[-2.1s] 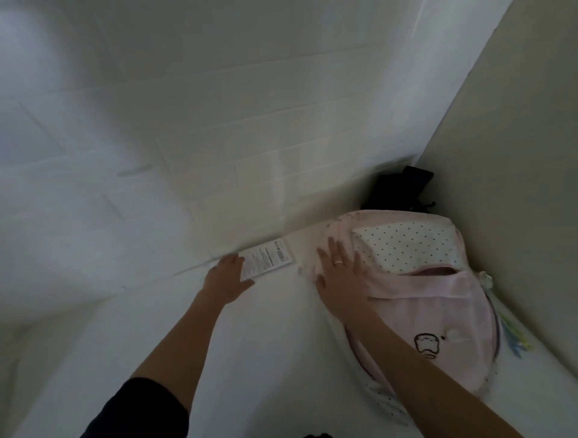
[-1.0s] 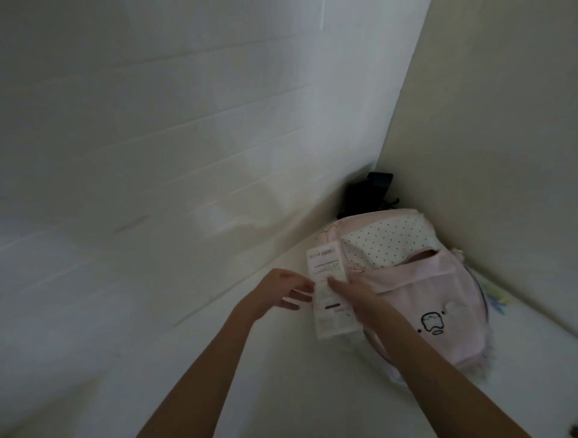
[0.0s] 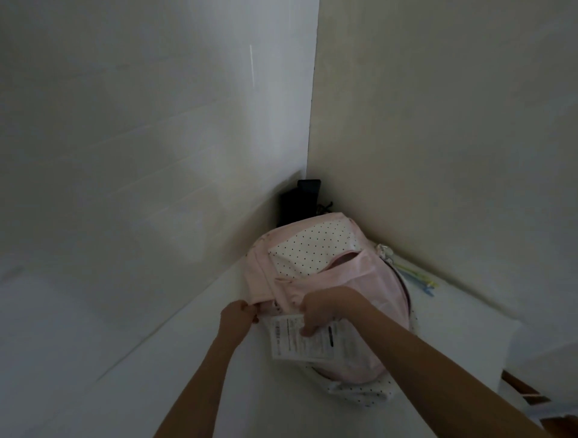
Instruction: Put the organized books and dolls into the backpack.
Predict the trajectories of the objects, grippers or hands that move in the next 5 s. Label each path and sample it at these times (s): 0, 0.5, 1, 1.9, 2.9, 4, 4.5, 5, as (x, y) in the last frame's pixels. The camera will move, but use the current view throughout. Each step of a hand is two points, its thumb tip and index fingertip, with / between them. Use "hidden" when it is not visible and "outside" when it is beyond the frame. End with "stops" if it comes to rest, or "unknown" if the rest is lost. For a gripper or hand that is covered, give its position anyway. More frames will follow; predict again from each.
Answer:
flat white printed packet: (313, 340) (310, 341) (317, 333) (306, 339) (291, 325) (280, 305) (276, 324) (264, 326)
left hand: (256, 308)/(250, 318) (255, 313)/(241, 309) (271, 322)/(266, 318) (253, 326)/(248, 320) (257, 297)/(257, 310) (269, 302)/(257, 315) (258, 317)/(252, 336) (253, 326)/(253, 344)
right hand: (300, 330)/(307, 322) (297, 331)/(308, 324) (304, 324)/(315, 322) (294, 329)/(302, 324) (289, 309)/(288, 307) (285, 304)/(282, 290) (289, 354)/(276, 306) (267, 355)/(276, 348)

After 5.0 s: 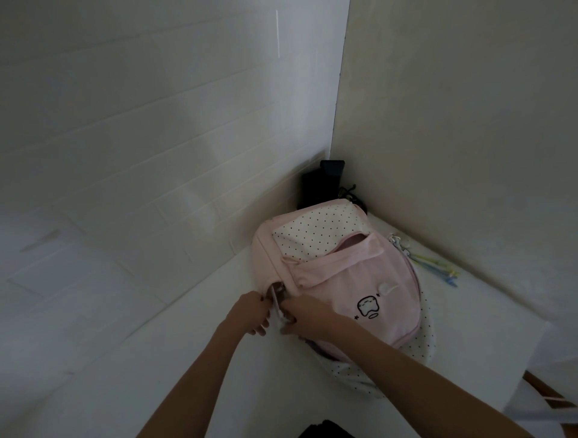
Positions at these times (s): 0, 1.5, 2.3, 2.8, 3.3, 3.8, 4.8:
pink polka-dot backpack: (343, 285) (343, 290) (350, 290) (355, 291) (345, 295) (347, 294) (342, 296)
left hand: (268, 302)/(267, 318) (311, 264)/(312, 261) (300, 265)/(301, 265) (348, 243)/(352, 236) (339, 242)/(343, 243) (370, 254)/(359, 249) (352, 254)/(351, 243)
right hand: (280, 330)/(289, 324) (313, 256)/(310, 257) (396, 230)/(392, 231) (378, 220)/(393, 233) (380, 224)/(387, 237) (359, 249)/(364, 250) (390, 265)/(386, 259)

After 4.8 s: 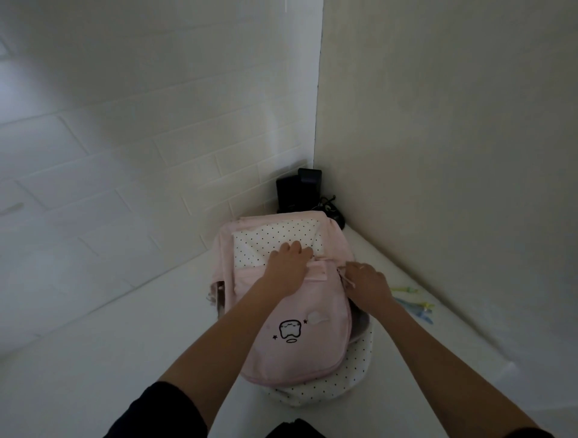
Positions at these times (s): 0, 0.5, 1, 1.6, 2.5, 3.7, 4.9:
pink polka-dot backpack: (291, 302) (292, 302) (304, 309) (296, 305) (292, 314) (290, 303) (293, 297)
left hand: (303, 262)/(306, 251) (342, 283)/(355, 272) (362, 256)/(369, 260) (345, 249)/(357, 250) (329, 296)/(333, 306) (275, 284)/(270, 291) (235, 292)/(222, 299)
right hand: (345, 278)/(346, 272) (352, 281)/(356, 282) (383, 282)/(396, 300) (341, 332)/(351, 351) (337, 301)/(317, 306) (299, 291)/(291, 286) (251, 341)/(260, 308)

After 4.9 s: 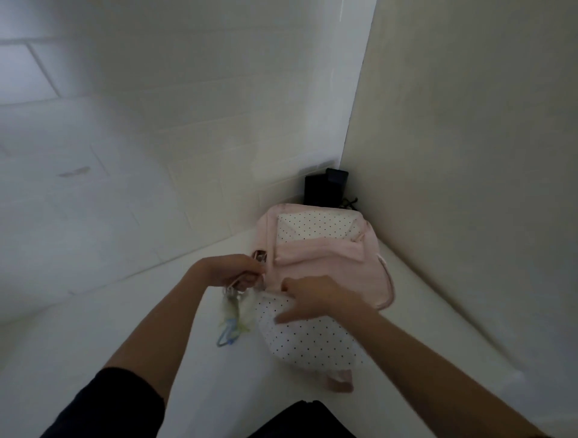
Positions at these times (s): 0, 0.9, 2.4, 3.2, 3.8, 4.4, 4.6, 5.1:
pink polka-dot backpack: (318, 282) (321, 289) (287, 265) (303, 272) (302, 243) (303, 239) (336, 231) (464, 263)
left hand: (264, 272)/(253, 275) (248, 249)/(239, 259) (270, 217)/(248, 171) (277, 167)/(278, 179) (284, 141)/(277, 156) (263, 185)/(258, 187) (299, 165)/(294, 181) (435, 191)/(436, 191)
right hand: (278, 316)/(285, 290) (280, 325)/(312, 323) (325, 190)/(316, 189) (365, 203)/(372, 235) (336, 170)/(332, 167) (345, 215)/(346, 221) (385, 216)/(388, 228) (533, 268)/(558, 271)

